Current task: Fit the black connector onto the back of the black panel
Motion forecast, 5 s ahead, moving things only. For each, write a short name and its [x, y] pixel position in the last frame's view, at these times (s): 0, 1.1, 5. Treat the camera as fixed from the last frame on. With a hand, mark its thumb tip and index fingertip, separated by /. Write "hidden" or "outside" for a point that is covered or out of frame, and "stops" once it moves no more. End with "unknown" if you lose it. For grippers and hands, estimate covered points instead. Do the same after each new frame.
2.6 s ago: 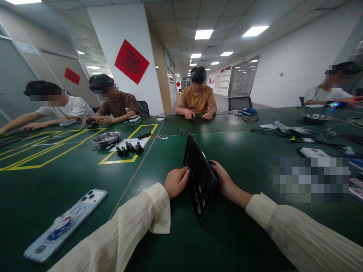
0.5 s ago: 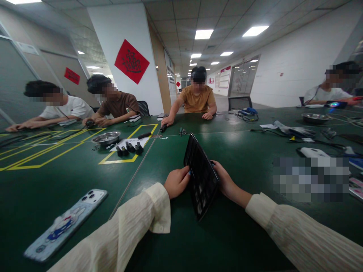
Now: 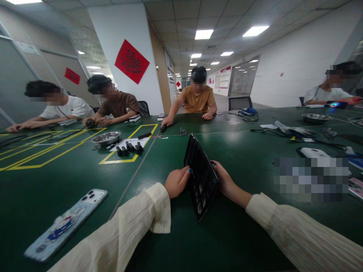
glossy black panel: [201, 176] [202, 176] [192, 181]
black connector block: [214, 166] [214, 166] [206, 162]
left hand: [191, 171]/[189, 178] [191, 171]/[190, 178] [177, 173]/[176, 171]
right hand: [211, 167]/[207, 163] [211, 167]/[208, 163] [202, 172]/[203, 152]

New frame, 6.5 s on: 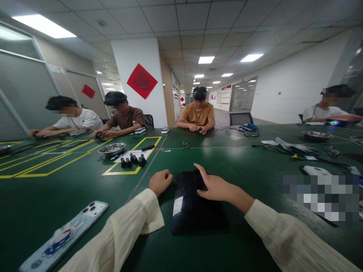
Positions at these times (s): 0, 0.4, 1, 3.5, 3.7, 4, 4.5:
glossy black panel: [197, 202] [195, 202] [197, 200] hidden [267, 162] [272, 163] [272, 163]
black connector block: [200, 180] [200, 182] [200, 182] hidden [277, 148] [242, 143] [180, 200]
right hand: [200, 194]/[196, 166] [201, 201]/[199, 176] [171, 238]/[168, 214] unknown

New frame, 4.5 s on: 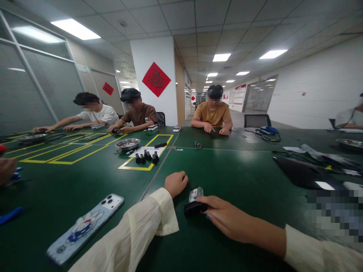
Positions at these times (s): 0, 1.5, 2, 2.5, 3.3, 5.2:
glossy black panel: [307, 175] [299, 170] hidden hidden [230, 187] [226, 202]
black connector block: [195, 202] [189, 217] stops
right hand: [212, 218]/[199, 215] [287, 167]/[299, 166] unknown

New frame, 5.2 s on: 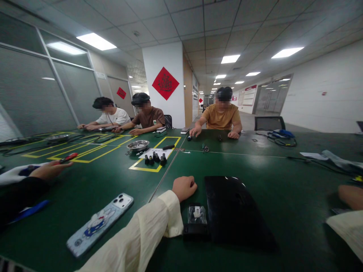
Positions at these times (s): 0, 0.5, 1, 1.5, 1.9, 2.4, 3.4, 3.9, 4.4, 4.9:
black connector block: [196, 222] [196, 222] [196, 222] [194, 219] [202, 234] [243, 186] [246, 189] stops
left hand: [194, 184]/[192, 187] [194, 184]/[192, 187] [194, 183]/[192, 187] [195, 183]/[193, 186] [195, 183]/[192, 186] [195, 183]/[193, 186] [196, 182]/[192, 186] [196, 181]/[193, 185] [198, 179]/[195, 184] [217, 197]/[217, 219]

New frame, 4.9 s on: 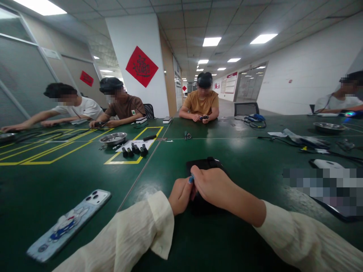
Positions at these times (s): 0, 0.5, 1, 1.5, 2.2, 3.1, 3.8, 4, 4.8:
glossy black panel: [211, 190] [211, 190] [212, 189] [203, 180] [200, 180] [198, 182] [200, 184] stops
black connector block: [213, 163] [213, 163] [213, 164] [215, 169] [214, 177] [212, 179] stops
left hand: [192, 179]/[194, 199] [187, 173]/[188, 187] [177, 161]/[179, 170] [188, 169]/[189, 177] [193, 173]/[191, 179] [192, 174]/[189, 181] [192, 176]/[190, 183] [193, 176]/[190, 183] [192, 175]/[188, 187]
right hand: [196, 181]/[195, 178] [194, 176]/[195, 169] [210, 163]/[211, 159] [218, 163]/[214, 160] [215, 171]/[212, 169] stops

